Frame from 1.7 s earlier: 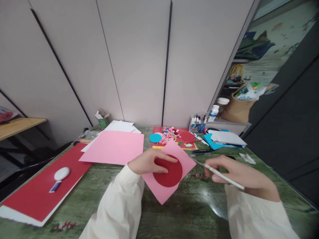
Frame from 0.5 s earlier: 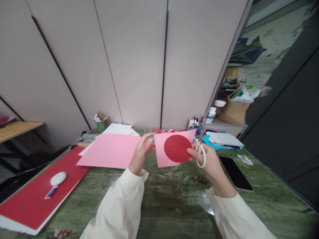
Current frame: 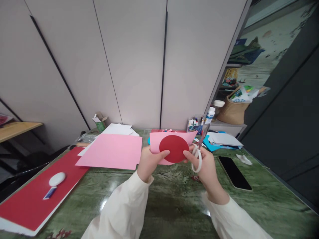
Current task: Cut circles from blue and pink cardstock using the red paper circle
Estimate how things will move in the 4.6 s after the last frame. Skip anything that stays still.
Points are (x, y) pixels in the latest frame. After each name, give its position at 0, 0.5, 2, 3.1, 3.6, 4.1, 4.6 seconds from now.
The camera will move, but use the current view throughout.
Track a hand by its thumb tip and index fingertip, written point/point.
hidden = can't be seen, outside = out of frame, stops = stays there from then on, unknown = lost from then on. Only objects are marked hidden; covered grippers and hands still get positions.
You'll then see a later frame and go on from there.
red paper circle: (174, 149) (176, 150) (155, 140) (158, 142) (158, 141) (157, 141) (161, 143)
small pink cardstock piece: (171, 147) (172, 146) (156, 138) (156, 139) (156, 139) (156, 138) (159, 140)
white-handled scissors: (199, 147) (201, 146) (181, 162) (183, 158) (183, 158) (185, 158) (186, 157)
left hand: (169, 151)/(166, 146) (169, 150)/(165, 144) (154, 142)/(156, 140) (156, 145)/(148, 135) (155, 144)/(148, 134) (154, 143)/(148, 133) (158, 144)/(155, 136)
right hand: (184, 153)/(187, 152) (186, 150)/(189, 151) (176, 164)/(178, 175) (178, 161)/(182, 172) (178, 162)/(185, 172) (180, 162)/(186, 172) (181, 160)/(184, 169)

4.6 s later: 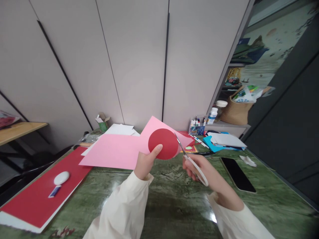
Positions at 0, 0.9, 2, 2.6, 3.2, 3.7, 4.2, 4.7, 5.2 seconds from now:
red paper circle: (163, 143) (163, 144) (163, 147) (164, 149) (164, 150) (163, 152) (165, 155) (164, 157) (164, 159)
small pink cardstock piece: (161, 140) (160, 141) (160, 142) (161, 143) (161, 144) (161, 145) (163, 147) stops
white-handled scissors: (188, 158) (188, 157) (190, 158) (190, 158) (191, 159) (192, 160) (191, 161) (191, 162) (193, 164)
left hand: (160, 144)/(157, 136) (160, 145)/(157, 136) (160, 147)/(157, 135) (161, 149)/(159, 138) (161, 149)/(159, 135) (160, 151)/(158, 136) (163, 153)/(162, 141) (162, 155)/(163, 142) (161, 157)/(163, 145)
right hand: (183, 161)/(187, 170) (184, 162)/(190, 170) (187, 163)/(195, 172) (186, 162)/(193, 171) (188, 163)/(197, 173) (190, 167)/(202, 174) (188, 165)/(191, 173) (188, 166)/(198, 174) (191, 171)/(204, 176)

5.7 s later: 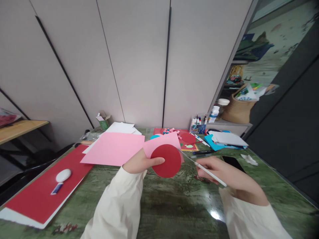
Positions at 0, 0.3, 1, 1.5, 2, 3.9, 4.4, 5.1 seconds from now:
red paper circle: (166, 161) (167, 161) (167, 164) (167, 167) (166, 168) (166, 179) (165, 179) (164, 183)
small pink cardstock piece: (164, 151) (165, 151) (165, 154) (165, 156) (165, 157) (166, 167) (166, 168) (166, 171)
white-handled scissors: (197, 165) (194, 163) (196, 165) (198, 168) (196, 167) (195, 174) (195, 174) (198, 177)
left hand: (164, 159)/(168, 148) (165, 158)/(168, 147) (165, 163)/(169, 152) (165, 165)/(169, 157) (165, 166)/(169, 158) (166, 177)/(171, 168) (165, 179)/(171, 170) (165, 182)/(169, 174)
right hand: (196, 173)/(209, 177) (190, 170)/(200, 175) (194, 174)/(208, 177) (195, 174)/(209, 178) (194, 176)/(207, 179) (194, 184)/(206, 186) (195, 182)/(209, 185) (198, 184)/(210, 189)

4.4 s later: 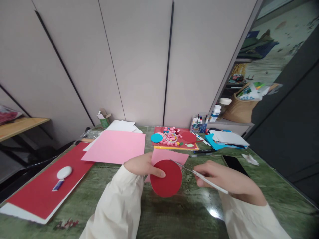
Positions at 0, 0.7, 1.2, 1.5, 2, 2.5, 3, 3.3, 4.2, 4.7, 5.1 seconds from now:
red paper circle: (166, 178) (165, 182) (168, 183) (165, 172) (173, 174) (180, 151) (179, 152) (179, 153) (179, 152) (165, 142) (165, 142)
small pink cardstock piece: (167, 167) (167, 170) (169, 171) (166, 163) (170, 165) (183, 148) (183, 153) (183, 153) (182, 152) (172, 143) (170, 143)
white-handled scissors: (196, 173) (199, 176) (202, 174) (205, 172) (190, 158) (208, 147) (208, 152) (207, 152) (205, 150) (205, 154) (197, 159)
left hand: (166, 177)/(172, 168) (166, 181)/(170, 173) (169, 184)/(173, 175) (165, 171)/(170, 162) (171, 171)/(179, 158) (173, 149)/(175, 154) (181, 154)/(184, 149) (181, 153)/(184, 148) (180, 153)/(183, 150) (166, 143)/(168, 140) (166, 143)/(168, 142)

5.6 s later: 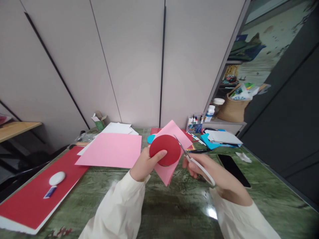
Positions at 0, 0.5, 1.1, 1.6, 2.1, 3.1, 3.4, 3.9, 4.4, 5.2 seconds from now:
red paper circle: (165, 150) (164, 150) (162, 150) (162, 152) (162, 153) (161, 157) (161, 157) (161, 157) (162, 161) (169, 172)
small pink cardstock piece: (170, 150) (169, 150) (167, 150) (167, 152) (166, 154) (165, 158) (165, 159) (165, 159) (166, 162) (184, 194)
left hand: (166, 150)/(168, 148) (165, 150)/(167, 149) (164, 150)/(166, 149) (163, 152)/(166, 152) (162, 154)/(165, 154) (162, 157)/(165, 157) (162, 158)/(165, 157) (162, 157)/(165, 158) (164, 161)/(167, 161) unknown
right hand: (187, 163)/(186, 170) (186, 162)/(191, 171) (185, 163)/(196, 171) (188, 165)/(201, 172) (190, 167)/(201, 174) (186, 168)/(195, 173) (187, 168)/(196, 173) (187, 169)/(195, 173) (185, 169)/(194, 174) (186, 174)/(188, 168)

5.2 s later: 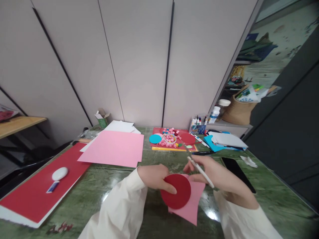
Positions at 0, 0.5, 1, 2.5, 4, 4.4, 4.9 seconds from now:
red paper circle: (173, 174) (176, 182) (176, 159) (150, 141) (156, 145) stops
small pink cardstock piece: (188, 197) (187, 191) (184, 168) (162, 143) (169, 146) stops
white-handled scissors: (194, 163) (191, 164) (201, 147) (182, 168) (182, 163) stops
right hand: (191, 177)/(193, 171) (187, 174)/(193, 170) (187, 159)/(196, 157) (175, 170)/(186, 184) (174, 165)/(185, 180) (174, 166)/(186, 178) (175, 165)/(186, 177)

